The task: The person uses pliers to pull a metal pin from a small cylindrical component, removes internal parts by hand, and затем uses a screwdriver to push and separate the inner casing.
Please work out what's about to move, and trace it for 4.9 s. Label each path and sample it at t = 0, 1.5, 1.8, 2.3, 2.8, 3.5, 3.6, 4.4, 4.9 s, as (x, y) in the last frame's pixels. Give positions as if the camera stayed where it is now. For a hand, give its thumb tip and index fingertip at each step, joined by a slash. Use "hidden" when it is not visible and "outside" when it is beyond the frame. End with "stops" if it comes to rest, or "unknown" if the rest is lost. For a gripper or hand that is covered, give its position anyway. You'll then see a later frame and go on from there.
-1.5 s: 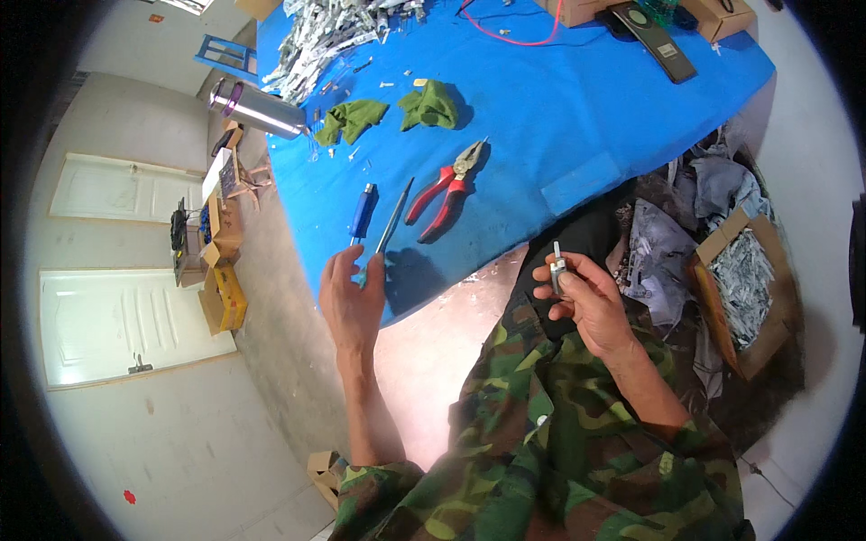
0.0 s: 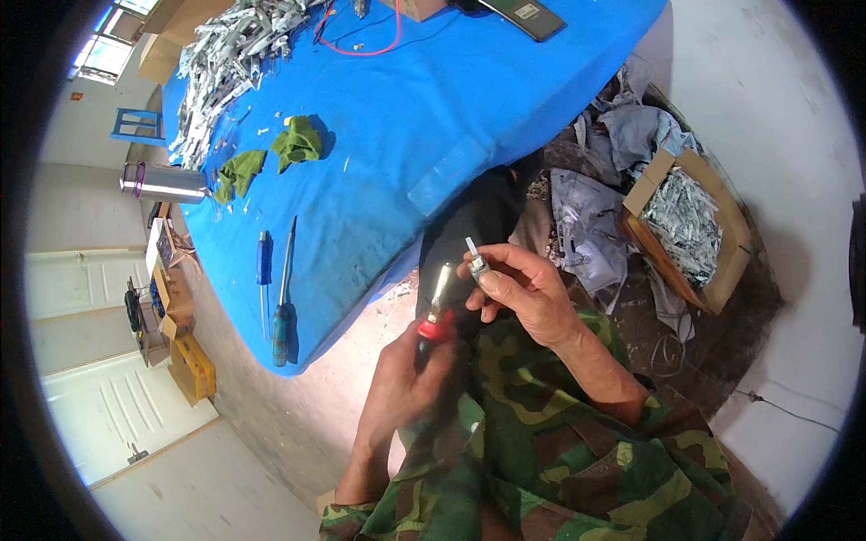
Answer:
red-handled pliers: (434, 322) (422, 307) (420, 309) (417, 310) (425, 328) (440, 339) (439, 331) (478, 310) (498, 311)
small grey metal cylinder: (482, 275) (468, 279) (465, 282) (464, 281) (484, 269) (510, 251) (508, 257) (536, 276) (573, 250)
white cap with thin pin: (474, 253) (459, 262) (456, 264) (454, 264) (450, 264) (501, 230) (499, 237) (521, 254) (563, 224)
left hand: (446, 349)/(444, 327) (400, 332)/(397, 306) (405, 341)/(395, 303) (399, 336)/(392, 302) (425, 349)/(421, 326) (465, 362)/(460, 337) (461, 351)/(453, 326) (486, 341)/(468, 292) (502, 339)/(487, 285)
right hand: (485, 277)/(470, 257) (465, 286)/(457, 271) (460, 288)/(455, 273) (459, 290)/(455, 265) (461, 289)/(459, 261) (510, 253)/(504, 227) (509, 263)/(504, 240) (548, 264)/(516, 245) (583, 239)/(560, 222)

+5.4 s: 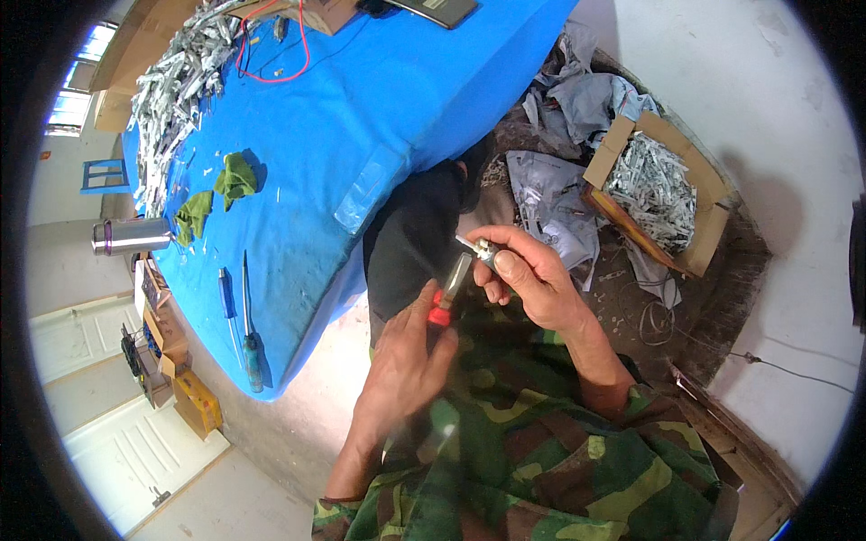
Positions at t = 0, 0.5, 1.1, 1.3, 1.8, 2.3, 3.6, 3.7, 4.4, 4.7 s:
red-handled pliers: (444, 306) (438, 306) (435, 310) (433, 313) (427, 320) (423, 319) (411, 323) (411, 321) (403, 333) (395, 330)
small grey metal cylinder: (494, 258) (483, 262) (473, 268) (470, 272) (467, 276) (461, 282) (434, 279) (434, 275) (433, 298) (429, 306)
white cap with thin pin: (474, 246) (463, 249) (453, 259) (448, 262) (446, 266) (442, 272) (417, 274) (418, 271) (417, 289) (405, 283)
left hand: (448, 335)/(426, 284) (445, 335)/(423, 286) (441, 338)/(427, 296) (439, 341)/(425, 297) (440, 351)/(438, 319) (423, 339)/(420, 315) (415, 338)/(408, 324) (416, 336)/(409, 324) (404, 345)/(396, 323) (400, 342)/(394, 327)
right hand: (501, 255)/(472, 240) (487, 264)/(462, 244) (480, 273)/(453, 248) (475, 280)/(449, 254) (470, 286)/(446, 258) (460, 291)/(445, 272) (440, 290)/(440, 266) (440, 288)/(441, 265) (448, 293)/(432, 311) (429, 317)/(418, 301)

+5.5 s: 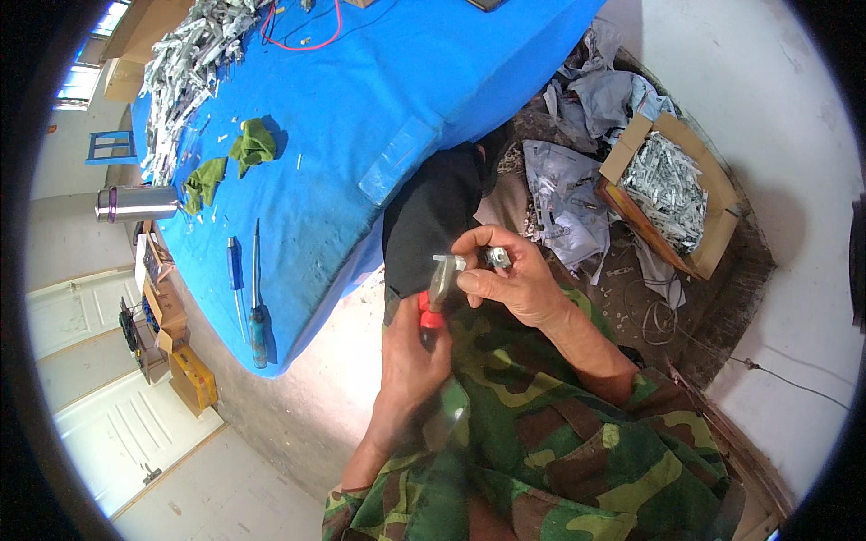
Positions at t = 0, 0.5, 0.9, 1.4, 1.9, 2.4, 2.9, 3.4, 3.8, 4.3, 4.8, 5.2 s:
red-handled pliers: (433, 308) (445, 309) (419, 298) (419, 287) (417, 290) (412, 292) (310, 273) (286, 257) (286, 267) stops
small grey metal cylinder: (497, 257) (518, 259) (533, 233) (652, 217) (615, 197) (555, 210) (499, 223) (451, 240) (421, 260) (412, 273) (402, 279) (411, 279)
white cap with thin pin: (451, 260) (462, 246) (490, 215) hidden hidden hidden hidden hidden hidden hidden hidden hidden
left hand: (437, 321)/(431, 303) (451, 326)/(439, 288) (436, 315)/(427, 287) (438, 301)/(429, 283) (437, 306)/(427, 286) (432, 309)/(423, 290) (322, 286)/(297, 271) (300, 267)/(269, 258) (399, 293)/(373, 271) (413, 291)/(396, 278) (405, 296)/(388, 281) (411, 292)/(401, 282)
right hand: (463, 277)/(454, 254) (471, 264)/(465, 246) (502, 224)/(495, 222) (671, 204)/(649, 189) (635, 175)/(586, 181) (576, 188)/(549, 197) (525, 209)/(492, 211) (470, 227)/(440, 241) (441, 242)/(416, 266) (431, 255)/(420, 283) (416, 260)/(409, 292) (421, 259)/(419, 295)

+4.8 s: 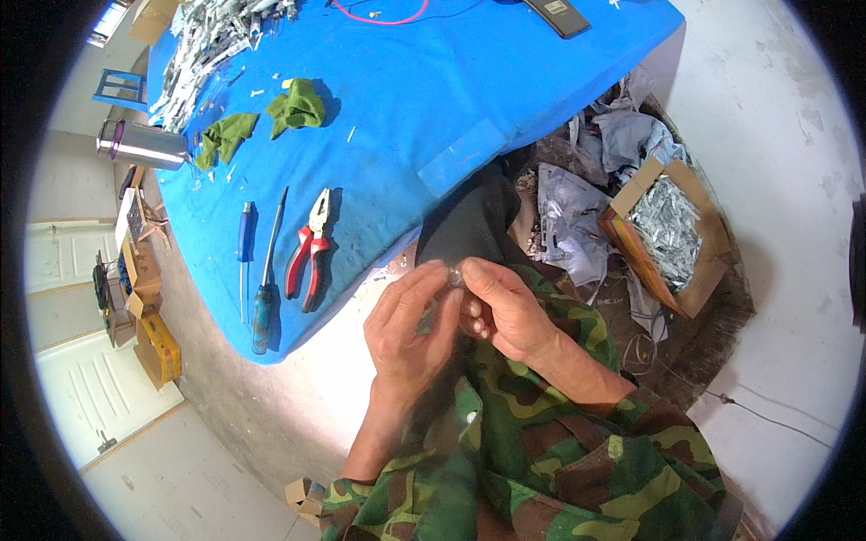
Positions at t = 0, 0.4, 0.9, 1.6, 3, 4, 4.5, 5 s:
small grey metal cylinder: (455, 277) (464, 278) (460, 276) (384, 315) hidden hidden hidden hidden
left hand: (452, 295)/(441, 277) (461, 292)/(454, 280) (459, 292)/(443, 270) (377, 323)/(371, 311) (254, 355)/(258, 351) (225, 276)/(225, 269) (247, 232)/(250, 230) (260, 218)/(262, 215)
right hand: (474, 260)/(459, 292) (480, 260)/(469, 296) (477, 261)/(473, 293) (447, 275)/(432, 286) (435, 238)/(435, 244) (592, 305)/(587, 305) (372, 147)/(368, 136) (435, 127)/(440, 129)

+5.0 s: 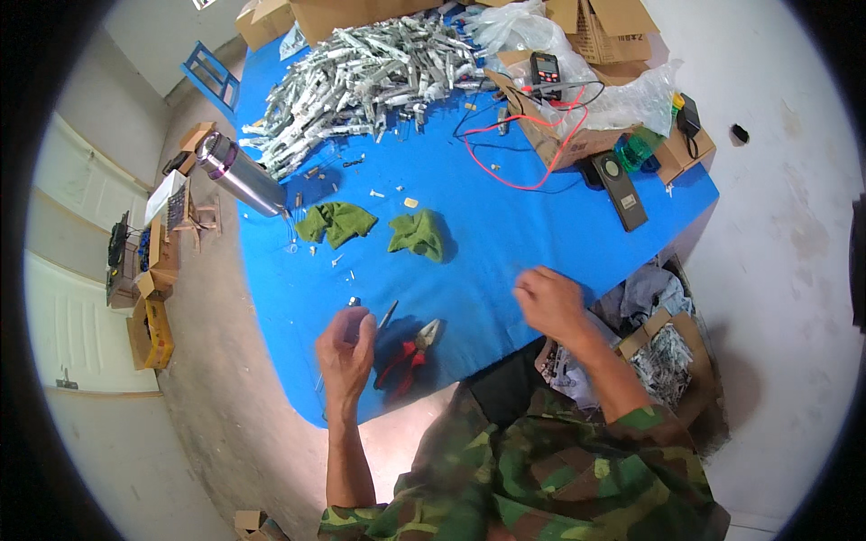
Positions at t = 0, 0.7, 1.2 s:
crumpled green cloth: (417, 235) (433, 238) (552, 328)
left hand: (371, 320)/(367, 314) (432, 251)/(431, 237) (550, 340)/(547, 321)
right hand: (521, 287)/(524, 289) (666, 424)/(666, 424) (621, 398)/(617, 398)

